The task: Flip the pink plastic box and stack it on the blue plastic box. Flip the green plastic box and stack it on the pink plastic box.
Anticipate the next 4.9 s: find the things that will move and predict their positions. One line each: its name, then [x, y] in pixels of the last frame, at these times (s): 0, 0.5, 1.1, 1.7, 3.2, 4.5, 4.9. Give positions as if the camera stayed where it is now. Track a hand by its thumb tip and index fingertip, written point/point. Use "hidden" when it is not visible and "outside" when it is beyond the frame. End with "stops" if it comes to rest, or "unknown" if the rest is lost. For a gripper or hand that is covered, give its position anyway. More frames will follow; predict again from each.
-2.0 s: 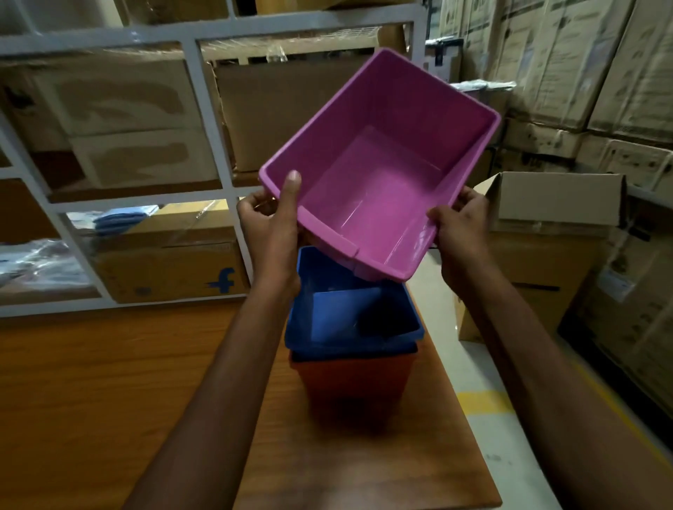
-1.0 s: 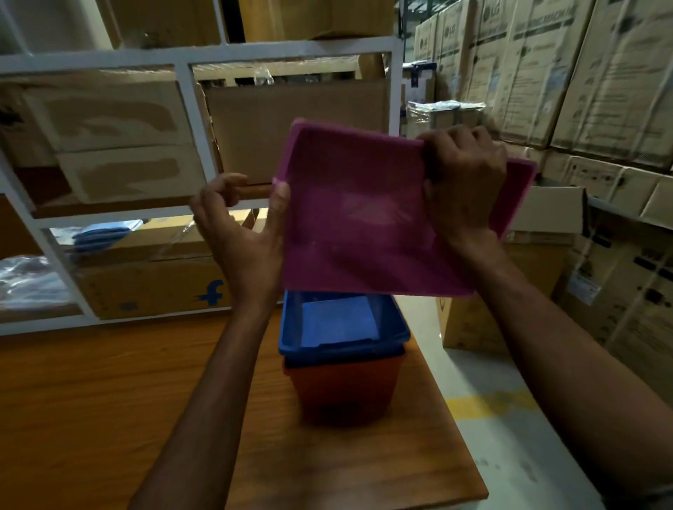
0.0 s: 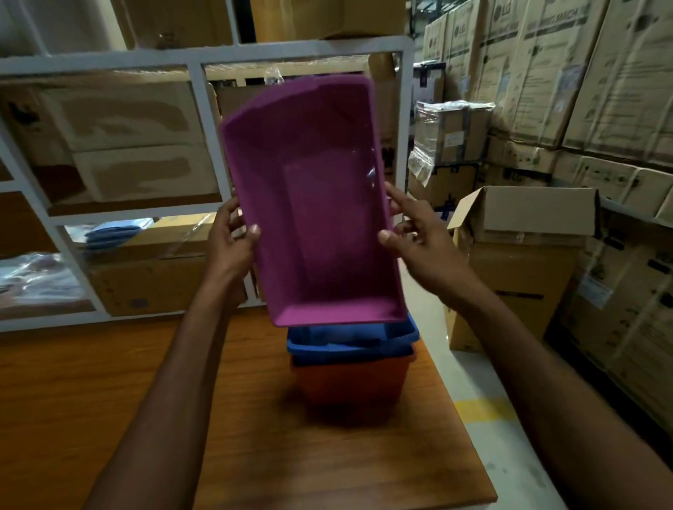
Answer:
pink plastic box: [318, 205] [336, 208] [348, 273] [352, 286] [355, 258] stops
left hand: [255, 224]/[247, 199] [271, 214]/[272, 200] [289, 257]/[295, 257] [289, 281]/[286, 268] outside outside outside
right hand: [386, 234]/[385, 184] [399, 213]/[393, 192] [394, 259]/[386, 257] [401, 280]/[397, 269] outside outside outside

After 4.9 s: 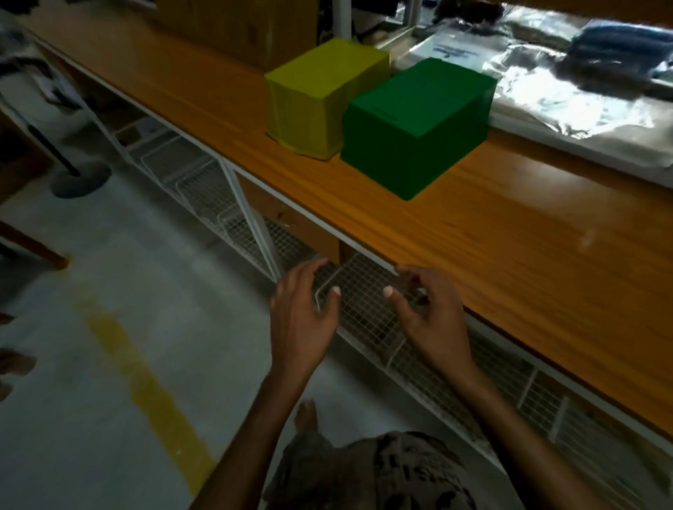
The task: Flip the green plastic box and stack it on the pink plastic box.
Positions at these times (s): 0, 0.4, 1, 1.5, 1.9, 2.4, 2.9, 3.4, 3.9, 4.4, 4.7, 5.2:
green plastic box: [419, 124] [419, 124] [419, 124] [422, 137] [414, 142] [451, 69] [482, 120] [433, 92] [444, 160] [454, 182] [483, 246] [586, 495]
left hand: [332, 285]/[322, 256] [307, 202]/[308, 181] [347, 161]/[338, 130] [355, 139]/[351, 129] [347, 100]/[364, 124] outside/[374, 5] [378, 69]/[391, 46] [376, 86]/[376, 76] [402, 64]/[410, 72] [405, 102]/[422, 93] [421, 159]/[447, 144] [517, 363]/[561, 359]
right hand: [386, 283]/[393, 266] [355, 209]/[368, 196] [390, 178]/[419, 163] [385, 182]/[419, 172] [399, 156]/[410, 156] [442, 105]/[482, 46] [540, 98]/[564, 77] [393, 102]/[427, 44] [477, 129]/[475, 124] [463, 203]/[485, 186] [461, 288]/[508, 268] outside

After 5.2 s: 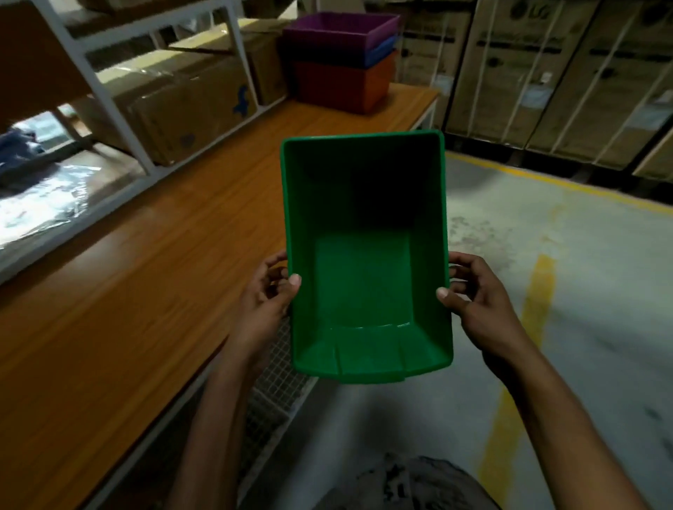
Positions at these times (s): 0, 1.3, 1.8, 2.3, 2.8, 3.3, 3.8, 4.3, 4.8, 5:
green plastic box: [366, 258] [509, 107] [522, 54] outside outside outside [348, 9] [349, 18] stops
left hand: [302, 274]/[299, 250] [462, 110]/[462, 99] [497, 31]/[492, 24] outside outside outside outside [341, 2]/[335, 7] outside outside
right hand: [446, 289]/[445, 256] [562, 106]/[567, 81] [571, 35]/[564, 24] outside outside outside outside outside outside [420, 0]/outside

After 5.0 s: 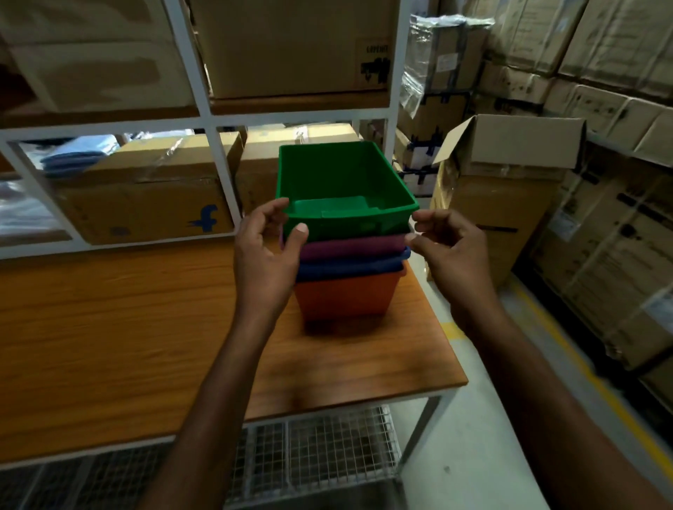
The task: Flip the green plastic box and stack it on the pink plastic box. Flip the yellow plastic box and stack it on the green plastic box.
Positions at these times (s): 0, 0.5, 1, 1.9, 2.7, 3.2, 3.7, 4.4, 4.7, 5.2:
left hand: [299, 227]/[285, 201] [315, 396]/[296, 361] outside outside outside outside outside outside outside outside
right hand: [411, 241]/[415, 219] [408, 393]/[408, 364] outside outside outside outside outside outside outside outside

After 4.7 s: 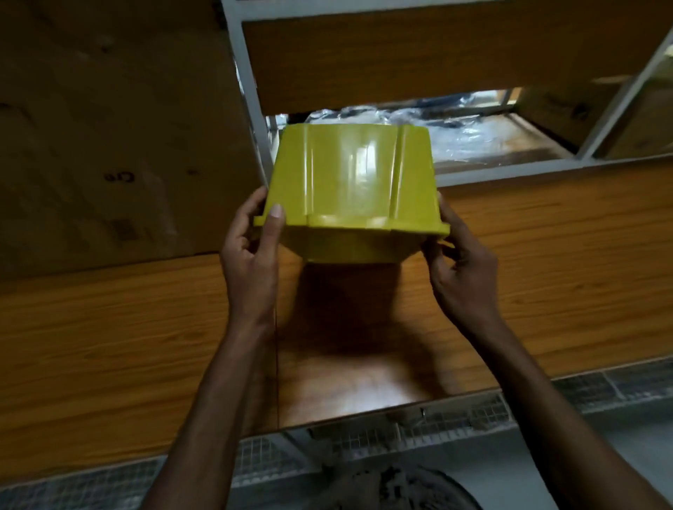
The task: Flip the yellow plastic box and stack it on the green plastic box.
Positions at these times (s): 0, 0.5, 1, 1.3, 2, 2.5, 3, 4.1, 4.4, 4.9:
yellow plastic box: [352, 191] [381, 204] [288, 204] [343, 222] [372, 265] [448, 275] outside outside outside outside
left hand: [279, 213]/[267, 191] [316, 243]/[311, 218] [261, 258]/[245, 243] [283, 254]/[275, 224] [306, 239]/[313, 232] [387, 295]/[388, 258] [651, 398]/[655, 343] outside outside outside
right hand: [426, 242]/[437, 200] [472, 195]/[473, 179] [383, 279]/[365, 224] [420, 221]/[414, 194] [451, 251]/[439, 234] [553, 341]/[564, 293] outside outside outside outside

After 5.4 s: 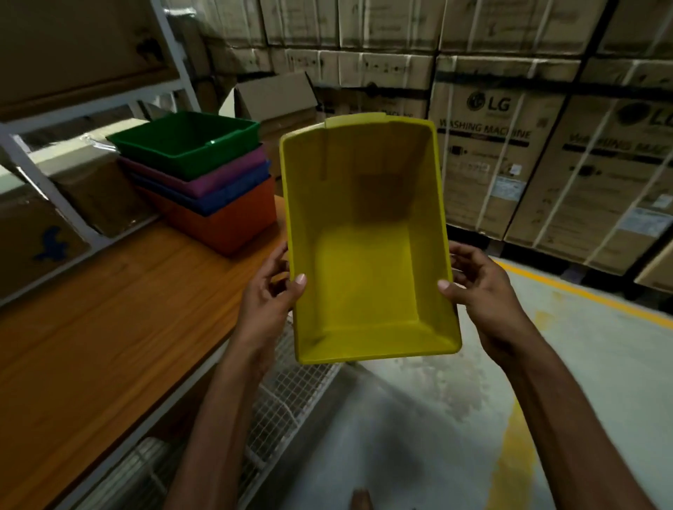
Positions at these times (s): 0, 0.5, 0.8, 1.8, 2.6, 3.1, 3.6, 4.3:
yellow plastic box: [368, 242] [333, 136] [309, 78] [192, 15] [181, 82] [188, 101] [188, 115] [192, 118]
left hand: [305, 275]/[291, 237] [290, 182]/[265, 147] [276, 136]/[247, 103] [143, 57]/[108, 17] [116, 78]/[111, 72] [130, 100]/[127, 97] [137, 123]/[131, 119] [146, 132]/[137, 128]
right hand: [440, 282]/[441, 246] [398, 160]/[395, 128] [375, 102]/[370, 67] [260, 41]/[244, 12] [221, 63]/[209, 63] [223, 80]/[215, 78] [227, 100]/[217, 101] [232, 106]/[224, 104]

